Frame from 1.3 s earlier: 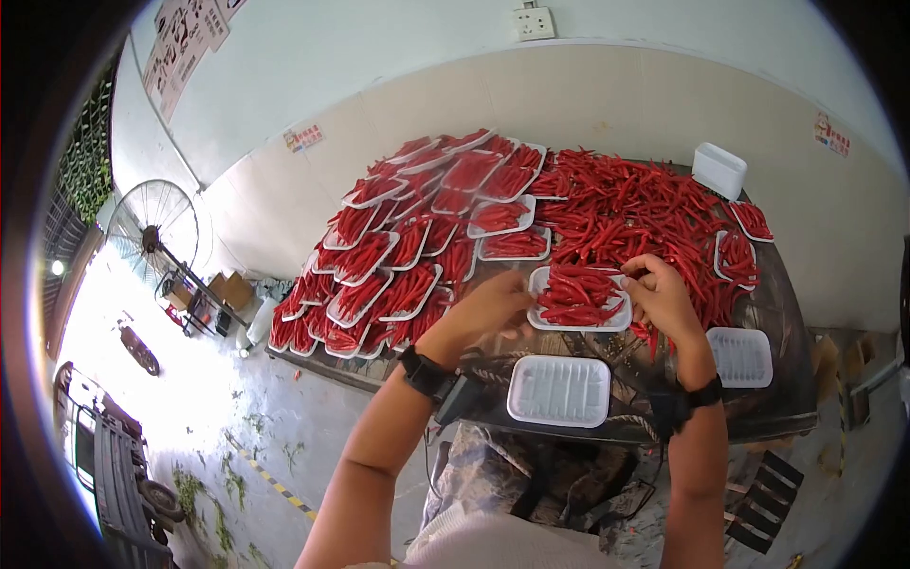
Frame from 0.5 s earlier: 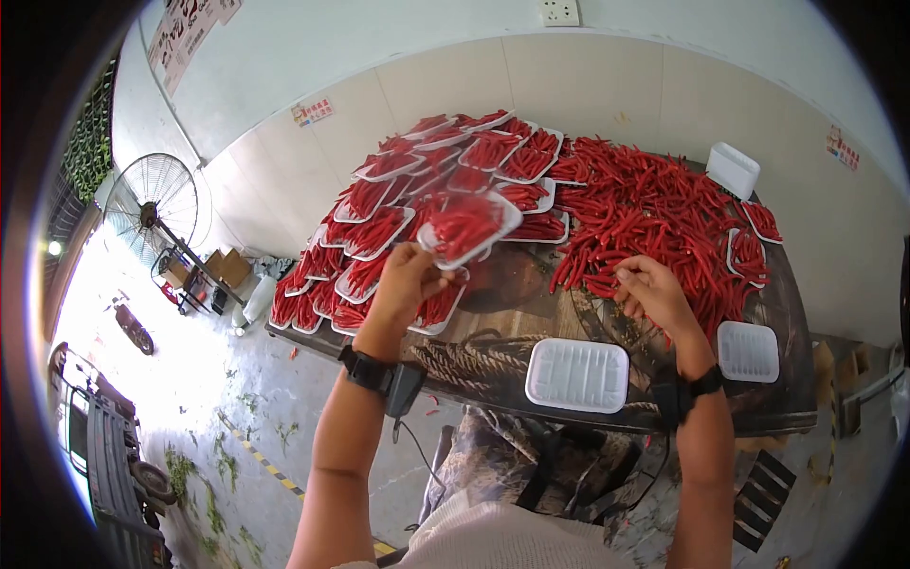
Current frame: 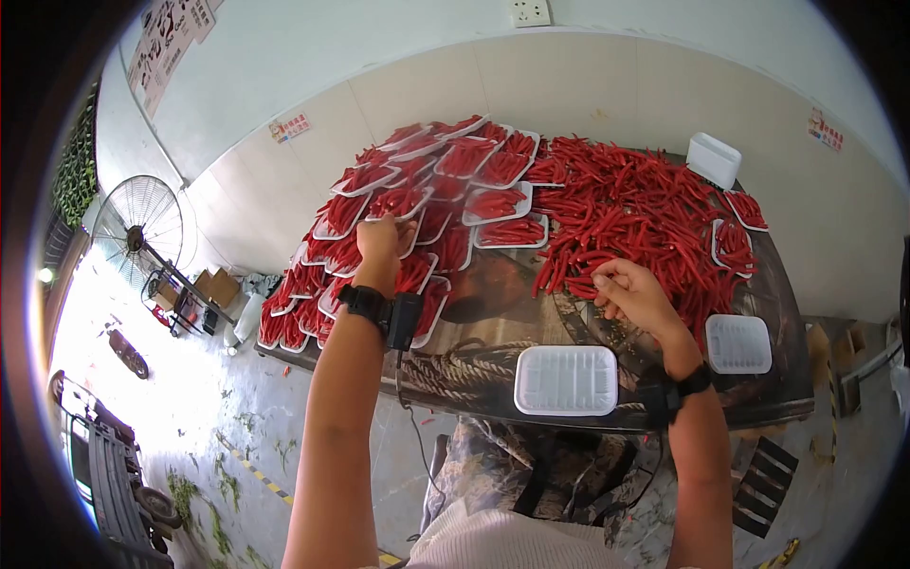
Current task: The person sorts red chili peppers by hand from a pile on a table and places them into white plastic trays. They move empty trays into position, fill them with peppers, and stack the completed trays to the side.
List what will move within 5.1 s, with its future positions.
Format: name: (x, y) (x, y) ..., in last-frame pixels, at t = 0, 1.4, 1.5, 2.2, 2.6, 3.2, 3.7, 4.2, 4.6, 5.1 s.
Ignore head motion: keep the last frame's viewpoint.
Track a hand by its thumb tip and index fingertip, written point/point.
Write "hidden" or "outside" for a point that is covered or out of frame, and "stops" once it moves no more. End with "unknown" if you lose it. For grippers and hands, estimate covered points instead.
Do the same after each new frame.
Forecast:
bunch of red chili peppers: hidden hidden hidden hidden (562, 268) (539, 262) (553, 269) (522, 254) (549, 268) (547, 273)
left hand: (391, 213)/(397, 216) (585, 311)/(583, 304) (585, 330)/(587, 317) (572, 284)/(571, 279) (559, 270)/(566, 272) (537, 252)/(544, 255) (562, 270)/(566, 285) (538, 254)/(542, 262) (556, 270)/(561, 276) (558, 269)/(561, 275)
right hand: (596, 279)/(594, 279) (622, 265)/(627, 258) (617, 263)/(623, 254) (578, 284)/(578, 271) (636, 251)/(636, 239) (589, 264)/(591, 255) (634, 262)/(637, 248) (581, 272)/(583, 258) (584, 267)/(581, 264) (620, 253)/(618, 240)

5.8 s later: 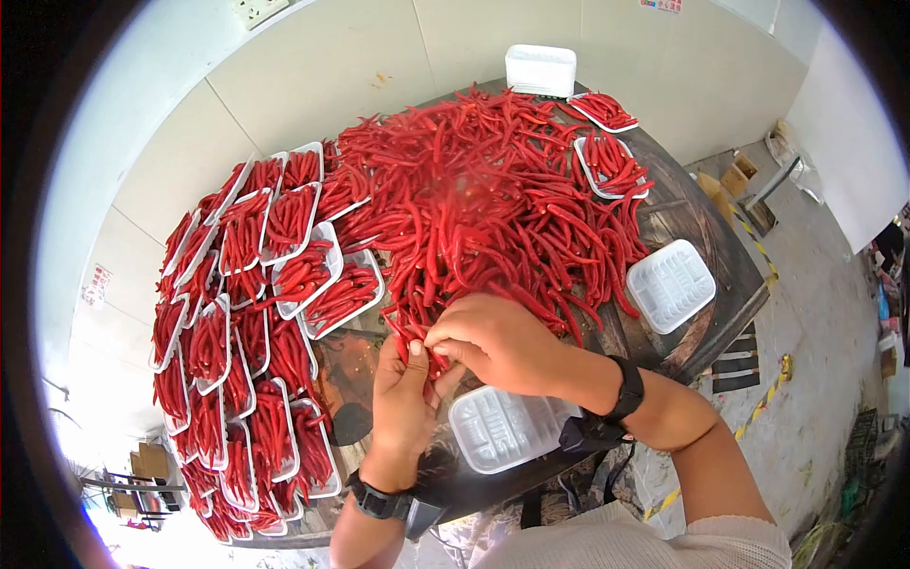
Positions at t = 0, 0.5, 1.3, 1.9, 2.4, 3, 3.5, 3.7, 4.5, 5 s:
white plastic tray: (512, 424) (512, 424) (512, 424) (512, 424) (512, 424) (512, 424) (512, 424) (512, 424) (517, 428) (585, 463)
bunch of red chili peppers: (414, 356) (409, 352) (397, 349) (413, 353) (383, 343) (403, 346) (396, 349) (408, 347) (405, 349) (405, 358)
left hand: (411, 340)/(422, 327) (424, 346)/(427, 337) (409, 343)/(408, 331) (428, 348)/(423, 328) (394, 340)/(386, 322) (424, 350)/(416, 329) (410, 341)/(408, 326) (422, 341)/(421, 328) (415, 339)/(419, 332) (418, 341)/(420, 339)
right hand: (443, 347)/(438, 334) (483, 265)/(482, 249) (474, 337)/(473, 324) (440, 344)/(446, 333) (477, 329)/(469, 316) (455, 323)/(449, 310) (451, 320)/(456, 310) (439, 340)/(437, 330) (458, 320)/(445, 310) (476, 274)/(471, 259)

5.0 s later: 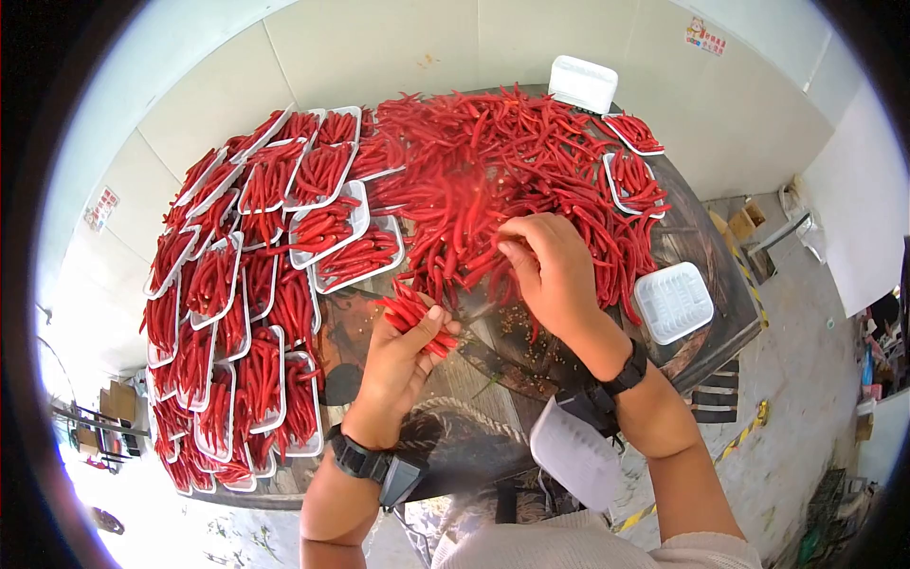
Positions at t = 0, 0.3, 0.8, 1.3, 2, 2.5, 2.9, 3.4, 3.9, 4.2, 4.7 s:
white plastic tray: (673, 303) (673, 303) (673, 303) (673, 303) (682, 303) (585, 341) (439, 373) (445, 375) (456, 387) stops
bunch of red chili peppers: (418, 323) (557, 467) (530, 464) (535, 501) (480, 364) (413, 323) (384, 317) (428, 331) (424, 332) (404, 336) (396, 329)
left hand: (435, 308)/(436, 307) (563, 474)/(569, 456) (538, 472)/(535, 461) (549, 506)/(539, 496) (509, 367)/(507, 345) (432, 315)/(433, 309) (401, 301)/(400, 304) (429, 344)/(419, 321) (448, 341)/(444, 330) (425, 324)/(438, 320) (412, 321)/(417, 307)
right hand: (504, 253)/(502, 238) (480, 253)/(482, 238) (489, 247)/(491, 234) (543, 302)/(548, 282) (633, 332)/(648, 309) (578, 399)/(584, 397) (450, 400)/(469, 386) (522, 388)/(527, 357) (528, 318)/(531, 303) (464, 367)/(453, 351) (513, 294)/(518, 284)

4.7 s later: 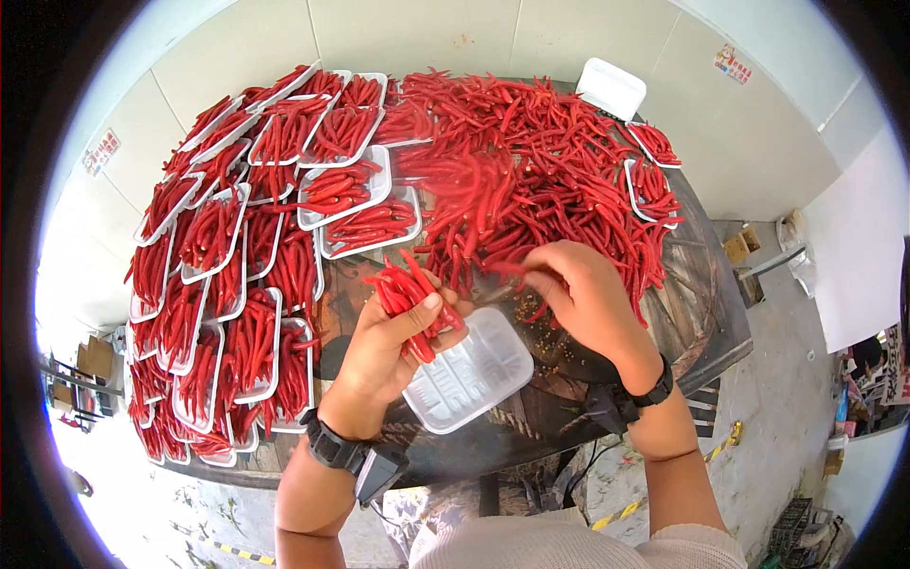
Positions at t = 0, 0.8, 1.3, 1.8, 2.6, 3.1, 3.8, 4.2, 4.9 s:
bunch of red chili peppers: (414, 303) (426, 319) (424, 307) (419, 312) (419, 310) (412, 309) (447, 327) (425, 312) (411, 309)
left hand: (434, 297)/(438, 282) (451, 316)/(455, 309) (458, 306)/(461, 300) (445, 299)/(447, 289) (437, 303)/(438, 287) (439, 300)/(436, 292) (483, 343)/(465, 315) (461, 316)/(459, 306) (443, 310)/(434, 291)
right hand: (534, 282)/(541, 272) (528, 262)/(520, 249) (468, 303)/(470, 289) (499, 290)/(491, 268) (526, 251)/(518, 237) (487, 315)/(483, 294) (487, 297)/(487, 279) (492, 280)/(498, 271) (519, 268)/(511, 253)

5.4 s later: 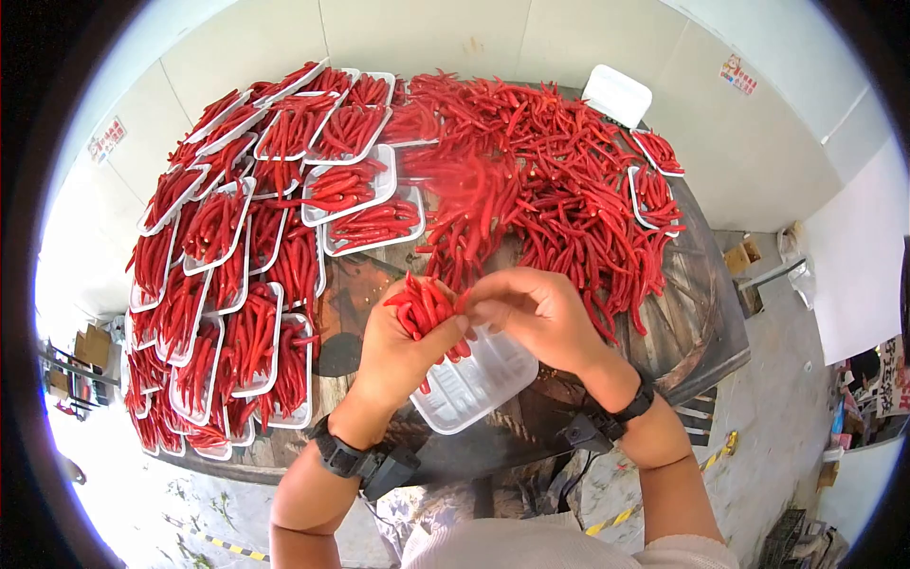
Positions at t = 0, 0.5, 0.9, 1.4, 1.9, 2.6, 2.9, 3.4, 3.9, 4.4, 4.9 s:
white plastic tray: (473, 373) (471, 386) (461, 378) stops
bunch of red chili peppers: (429, 316) (446, 356) (466, 378) (470, 374) (458, 364) (460, 374) stops
left hand: (462, 319)/(456, 303) (462, 380)/(463, 335) (456, 384)/(477, 344) (480, 401)/(493, 329) (456, 322)/(457, 305) (452, 311)/(446, 315) (467, 330)/(458, 304) (452, 306)/(453, 306) (470, 343)/(464, 328) (409, 295)/(409, 280) (403, 374)/(391, 376)
right hand: (480, 306)/(475, 301) (503, 341)/(506, 323) (503, 340)/(503, 324) (500, 331)/(498, 316) (464, 428)/(453, 420) (489, 333)/(493, 320) (555, 279)/(558, 270) (542, 311)/(546, 296) (489, 337)/(483, 309) (500, 306)/(501, 291) (472, 325)/(457, 313)

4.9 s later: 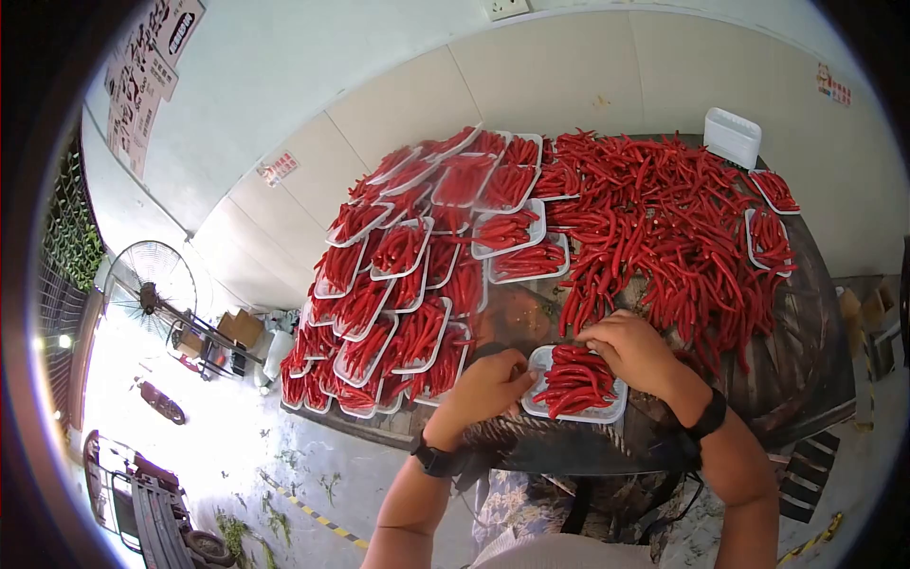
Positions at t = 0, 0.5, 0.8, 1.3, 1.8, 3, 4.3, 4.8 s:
white plastic tray: (574, 384) (585, 389) (570, 383) (436, 264) (371, 182) (385, 176) (408, 148) (408, 148)
bunch of red chili peppers: (576, 381) (584, 390) (572, 382) (435, 261) (369, 180) (384, 174) (407, 147) (407, 147)
white plastic tray: hidden hidden hidden hidden hidden hidden (727, 137) (726, 84)
left hand: (532, 375)/(524, 378) (541, 392)/(533, 389) (524, 398)/(518, 396) (396, 297)/(398, 301) (353, 218)/(351, 221) (365, 179)/(358, 179) (596, 318)/(595, 311) (583, 309)/(581, 307)
right hand: (593, 344)/(583, 334) (581, 368)/(584, 360) (611, 321)/(612, 316) (617, 311)/(620, 310) (599, 340)/(601, 334) (600, 343)/(606, 341) (739, 142)/(740, 135) (748, 112)/(754, 108)

